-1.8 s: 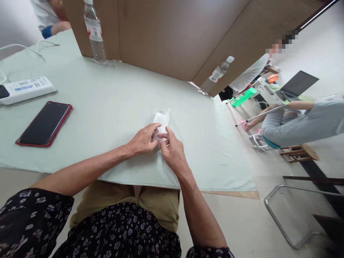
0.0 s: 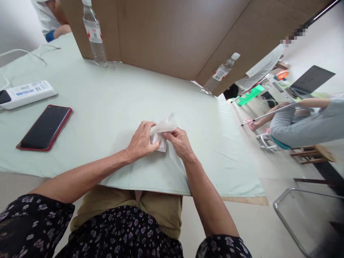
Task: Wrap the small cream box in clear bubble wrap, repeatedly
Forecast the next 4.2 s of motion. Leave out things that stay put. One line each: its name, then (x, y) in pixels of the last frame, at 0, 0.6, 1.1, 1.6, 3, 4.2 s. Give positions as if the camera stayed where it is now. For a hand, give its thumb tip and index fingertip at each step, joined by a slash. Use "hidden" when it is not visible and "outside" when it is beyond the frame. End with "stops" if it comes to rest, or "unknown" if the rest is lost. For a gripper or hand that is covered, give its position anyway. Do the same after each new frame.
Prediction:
small cream box: (160, 143) (158, 145) (157, 141) (158, 140) (153, 145) (154, 142)
clear bubble wrap sheet: (162, 133) (159, 144) (159, 135) (160, 138) (158, 138) (154, 140)
left hand: (157, 141)/(158, 125) (157, 144)/(156, 140) (158, 141)/(154, 138) (158, 140)/(156, 137) (156, 140)/(157, 135) (157, 134)/(158, 132)
right hand: (163, 132)/(160, 131) (160, 151)/(158, 139) (163, 137)/(161, 136) (156, 149)/(162, 131) (154, 144)/(163, 127) (159, 131)/(160, 127)

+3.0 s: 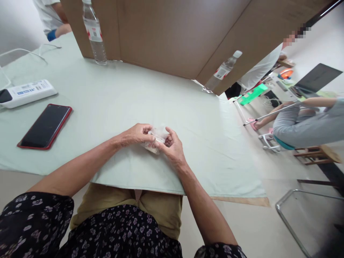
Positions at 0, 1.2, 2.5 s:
small cream box: (153, 145) (153, 141) (152, 136)
left hand: (155, 140)/(157, 134) (156, 134)/(158, 132) (153, 127)/(153, 132)
right hand: (154, 143)/(163, 126) (158, 130)/(159, 126) (150, 142)/(155, 126)

